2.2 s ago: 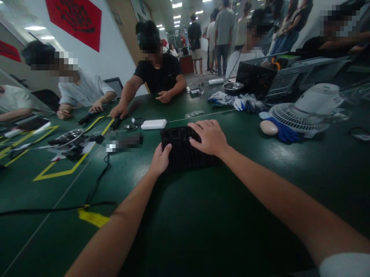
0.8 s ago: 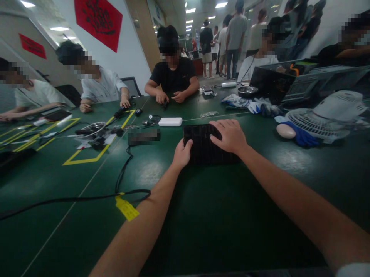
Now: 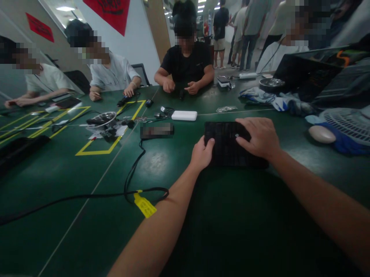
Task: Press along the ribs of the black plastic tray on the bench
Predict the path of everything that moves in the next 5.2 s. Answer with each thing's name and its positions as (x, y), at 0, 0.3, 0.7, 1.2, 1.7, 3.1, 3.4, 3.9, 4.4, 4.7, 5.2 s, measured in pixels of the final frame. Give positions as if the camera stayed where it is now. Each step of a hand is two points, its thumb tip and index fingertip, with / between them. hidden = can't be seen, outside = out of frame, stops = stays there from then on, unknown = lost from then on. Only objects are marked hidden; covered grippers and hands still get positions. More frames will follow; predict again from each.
right hand: (237, 137)/(236, 121) (234, 135)/(235, 119) (237, 133)/(235, 118) (236, 133)/(235, 118) (236, 133)/(235, 119) (236, 132)/(236, 119) (236, 132)/(236, 118) (240, 129)/(236, 118) (240, 132)/(236, 118) stops

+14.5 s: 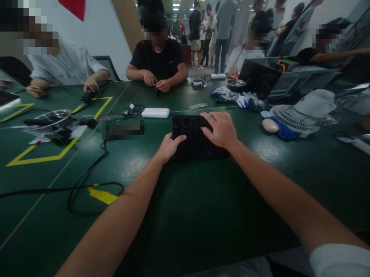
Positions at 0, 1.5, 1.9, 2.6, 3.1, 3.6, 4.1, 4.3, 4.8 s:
right hand: (204, 128)/(201, 115) (196, 128)/(196, 118) (198, 131)/(196, 119) stops

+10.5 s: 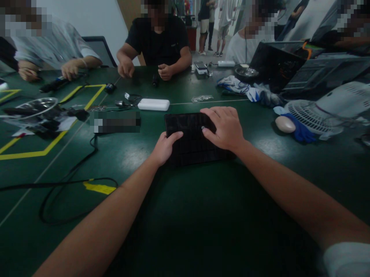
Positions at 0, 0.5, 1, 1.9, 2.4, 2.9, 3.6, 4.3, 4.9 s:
right hand: (203, 129)/(201, 112) (202, 128)/(201, 112) (202, 129)/(201, 112) (202, 128)/(201, 112) (203, 129)/(201, 112) (202, 128)/(201, 112) (201, 128)/(201, 112) (201, 128)/(201, 112) (209, 123)/(208, 105)

